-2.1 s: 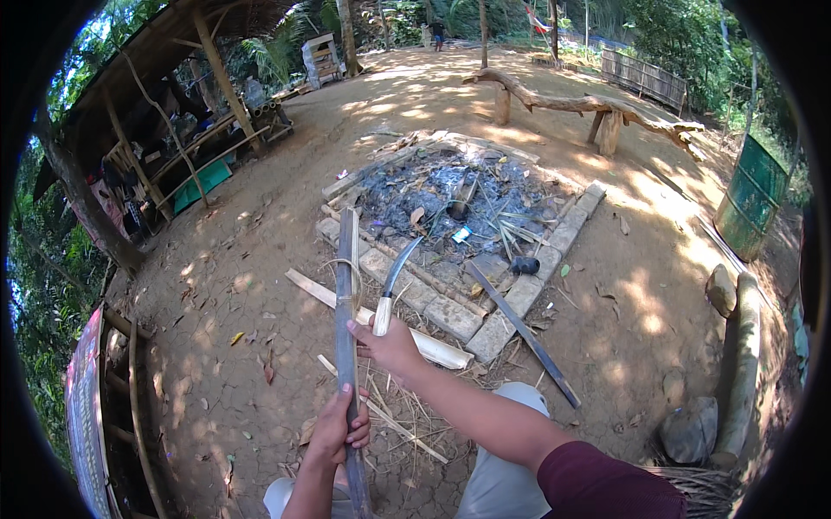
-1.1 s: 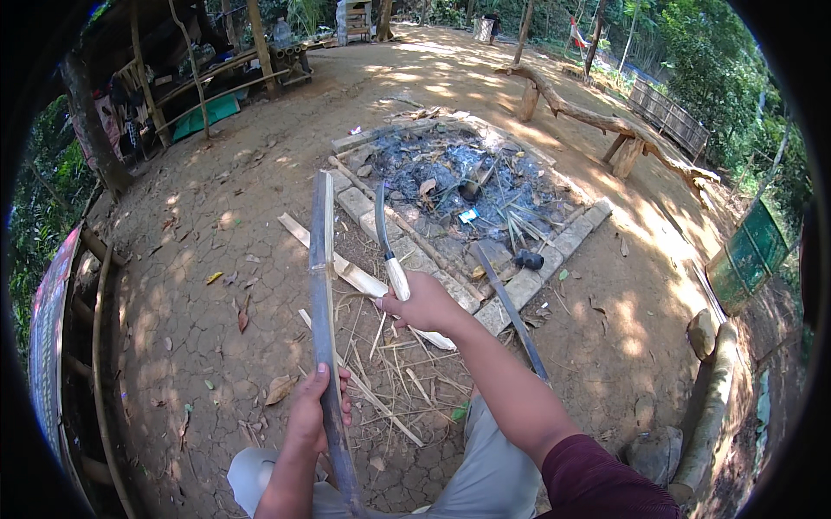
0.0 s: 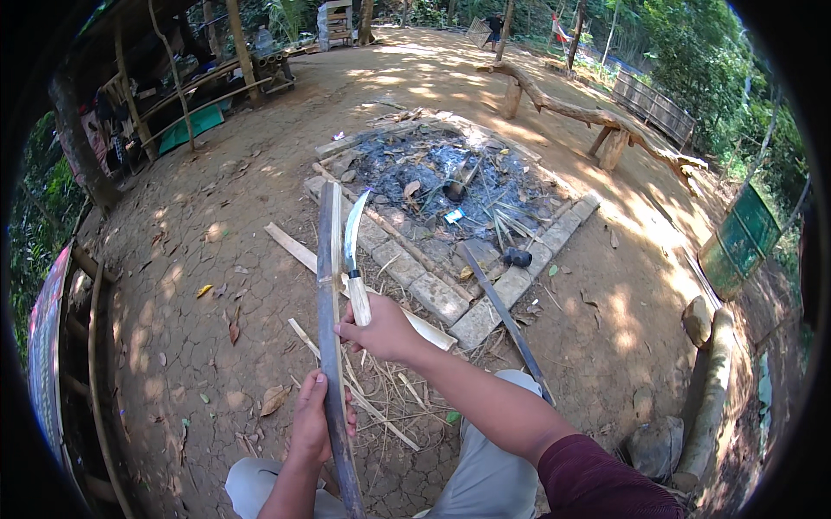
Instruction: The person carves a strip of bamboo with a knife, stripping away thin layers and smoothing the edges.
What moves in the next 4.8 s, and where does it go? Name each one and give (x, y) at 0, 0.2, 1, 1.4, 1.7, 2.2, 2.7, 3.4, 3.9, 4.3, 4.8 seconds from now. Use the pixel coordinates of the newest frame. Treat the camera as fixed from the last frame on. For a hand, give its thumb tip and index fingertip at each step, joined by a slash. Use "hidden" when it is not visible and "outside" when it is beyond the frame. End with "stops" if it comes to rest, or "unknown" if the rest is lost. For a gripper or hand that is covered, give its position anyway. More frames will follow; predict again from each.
long dark bamboo strip: (330, 344) (330, 345) (329, 349) (330, 350) (331, 349) (327, 348) (303, 341) (331, 313) (314, 323) (328, 324) (328, 324)
curved knife with pale wooden handle: (353, 270) (354, 269) (346, 275) (344, 277) (344, 279) (347, 276) (325, 321) (356, 279) (342, 308) (331, 313) (330, 315)
left hand: (319, 375)/(334, 375) (318, 375)/(332, 377) (319, 376)/(333, 379) (321, 378)/(332, 380) (320, 377)/(334, 381) (327, 376)/(331, 380) (320, 373)/(315, 371) (327, 378)/(348, 389) (313, 374)/(333, 388) (327, 381)/(342, 392) (330, 382)/(343, 392)
right hand: (337, 330)/(348, 326) (337, 328)/(347, 325) (338, 332)/(349, 326) (337, 331)/(349, 326) (337, 332)/(348, 327) (335, 307)/(347, 317) (325, 346)/(336, 338) (337, 306)/(354, 305) (328, 320)/(339, 308) (327, 338)/(340, 331) (326, 338)/(337, 324)

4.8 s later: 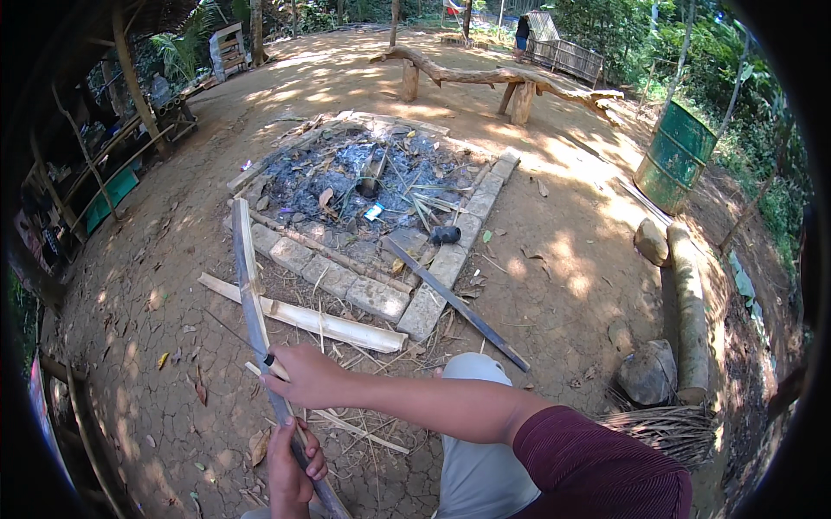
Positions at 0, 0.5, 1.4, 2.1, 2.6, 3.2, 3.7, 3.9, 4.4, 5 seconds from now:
long dark bamboo strip: (264, 363) (241, 383) (261, 411) (278, 422) (194, 416) (205, 404) (290, 378) (288, 382) (193, 333) (124, 403)
curved knife with pale wooden handle: (262, 354) (253, 377) (280, 418) (272, 343) (266, 421) (278, 389) (316, 321) (318, 319) (294, 275) (275, 297)
left hand: (284, 420)/(302, 426) (250, 420)/(268, 419) (266, 428)/(288, 430) (266, 424)/(293, 433) (189, 421)/(202, 412) (196, 418)/(199, 407) (222, 448)/(187, 421) (240, 454)/(222, 458) (213, 430)/(209, 447) (182, 428)/(198, 441)
right hand: (265, 378)/(273, 361) (264, 394)/(282, 381) (281, 420)/(300, 404) (278, 353)/(303, 345) (266, 444)/(276, 425) (290, 410)/(294, 400) (346, 338)/(337, 330) (345, 332)/(339, 327) (315, 296)/(303, 273) (302, 313)/(290, 299)

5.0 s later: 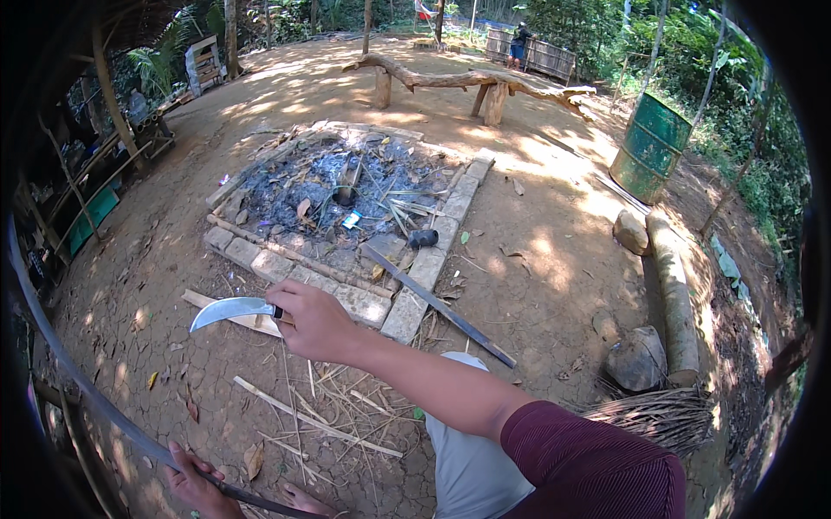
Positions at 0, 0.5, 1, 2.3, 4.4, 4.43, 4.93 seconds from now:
long dark bamboo strip: (117, 419) (164, 393) (187, 386) (244, 396) (263, 374) (263, 379) (219, 401)
curved knife with pale wooden handle: (257, 306) (251, 338) (252, 347) (246, 397) (258, 334) (259, 338) (254, 414)
left hand: (175, 442)/(192, 455) (211, 432)/(211, 419) (225, 428)/(241, 450) (252, 435)/(280, 446) (308, 450)/(296, 440) (308, 450)/(296, 441) (263, 444)/(257, 437)
right hand: (284, 320)/(272, 307) (280, 350)/(272, 342) (278, 358)/(266, 348) (256, 418)/(262, 410) (256, 355)/(265, 352) (255, 355)/(265, 353) (252, 422)/(280, 410)

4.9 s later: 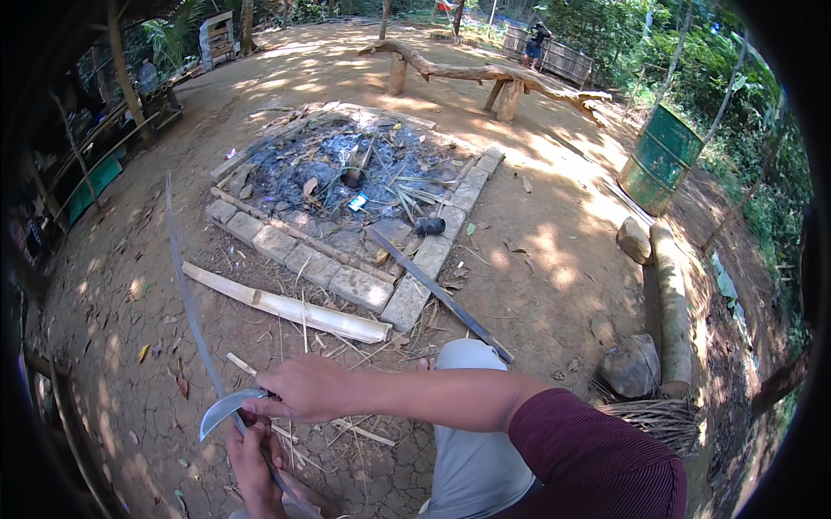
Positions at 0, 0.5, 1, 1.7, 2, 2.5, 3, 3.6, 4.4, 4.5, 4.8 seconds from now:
long dark bamboo strip: (214, 379) (213, 390) (203, 385) (212, 385) (212, 385) (212, 384) (216, 384) (214, 381) (246, 365) (255, 360) (296, 358)
curved knife with pale wooden handle: (252, 394) (254, 407) (251, 414) (249, 419) (250, 419) (250, 420) (250, 422) (251, 422) (247, 330) (250, 305) (289, 243)
left hand: (258, 427)/(252, 418) (251, 430)/(249, 421) (246, 423)/(245, 418) (255, 423)/(256, 427) (257, 424)/(258, 427) (257, 424)/(256, 425) (257, 423)/(262, 427) (259, 423)/(267, 431) (294, 428)/(295, 431) (305, 430)/(304, 433) (340, 439)/(337, 441)
right hand: (249, 403)/(279, 391) (252, 421)/(282, 408) (251, 426)/(278, 412) (254, 425)/(279, 415) (254, 424)/(280, 416) (253, 426)/(279, 415) (253, 426)/(278, 416) (256, 429)/(279, 415) (257, 335)/(279, 329) (262, 310)/(284, 307) (300, 246)/(320, 251)

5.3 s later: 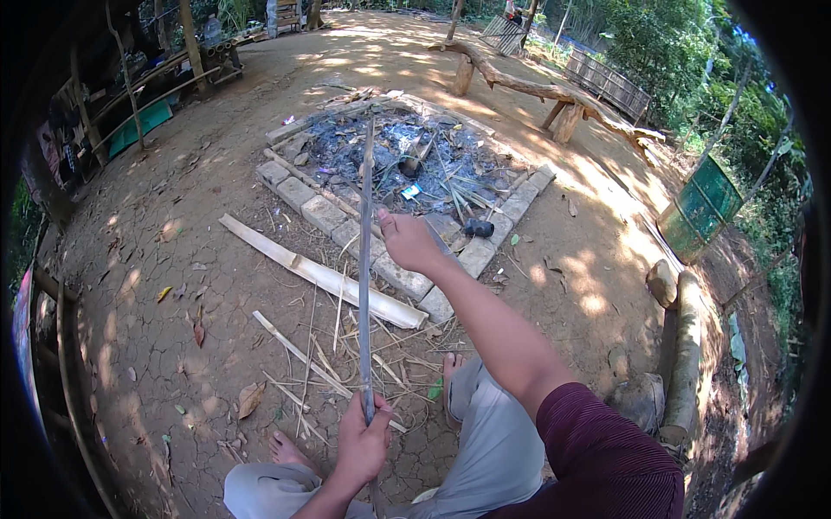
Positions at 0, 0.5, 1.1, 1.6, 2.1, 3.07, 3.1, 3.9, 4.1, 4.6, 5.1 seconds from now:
long dark bamboo strip: (364, 318) (358, 318) (372, 318) (360, 325) (396, 313) (285, 342) (283, 332) (343, 334) (371, 337) (429, 339) (322, 321)
curved knife with pale wooden handle: (378, 219) (376, 220) (395, 217) (383, 230) (446, 204) (304, 381) (308, 381) (347, 260) (381, 226) (470, 202) (368, 221)
left hand: (388, 407)/(383, 407) (374, 408)/(370, 407) (383, 418)/(384, 409) (370, 414)/(370, 411) (386, 432)/(387, 428) (312, 380)/(320, 391) (315, 383)/(322, 390) (369, 411)/(363, 406) (387, 425)/(381, 419) (402, 452)/(398, 444) (342, 409)/(341, 405)
right hand: (382, 209)/(391, 232) (377, 215)/(384, 241) (395, 213)/(399, 234) (395, 234)/(407, 243) (441, 208)/(451, 222) (319, 382)/(339, 374) (322, 381)/(341, 373) (362, 263)/(380, 268) (391, 230)/(406, 237) (463, 201)/(466, 208) (356, 225)/(360, 252)

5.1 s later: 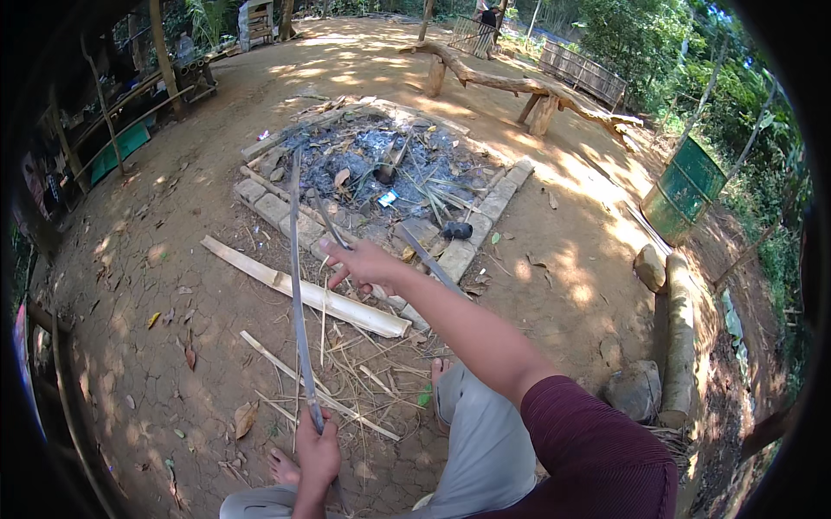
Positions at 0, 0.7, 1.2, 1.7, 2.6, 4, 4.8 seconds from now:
long dark bamboo strip: (301, 340) (231, 365) (252, 376) (290, 389) (306, 400) (315, 390) (322, 393)
curved knife with pale wooden handle: (338, 237) (250, 324) (278, 379) (295, 365) (320, 309) (320, 345) (326, 306)
left hand: (329, 425)/(327, 420) (250, 500)/(248, 486) (251, 401)/(273, 407) (284, 398)/(304, 413) (296, 410)/(318, 433) (330, 429)/(338, 444) (340, 444)/(341, 457)
right hand: (324, 243)/(333, 268) (239, 361)/(245, 364) (276, 403)/(287, 398) (300, 369)/(321, 359) (329, 285)/(356, 278) (327, 332)/(349, 328) (337, 307)/(361, 314)

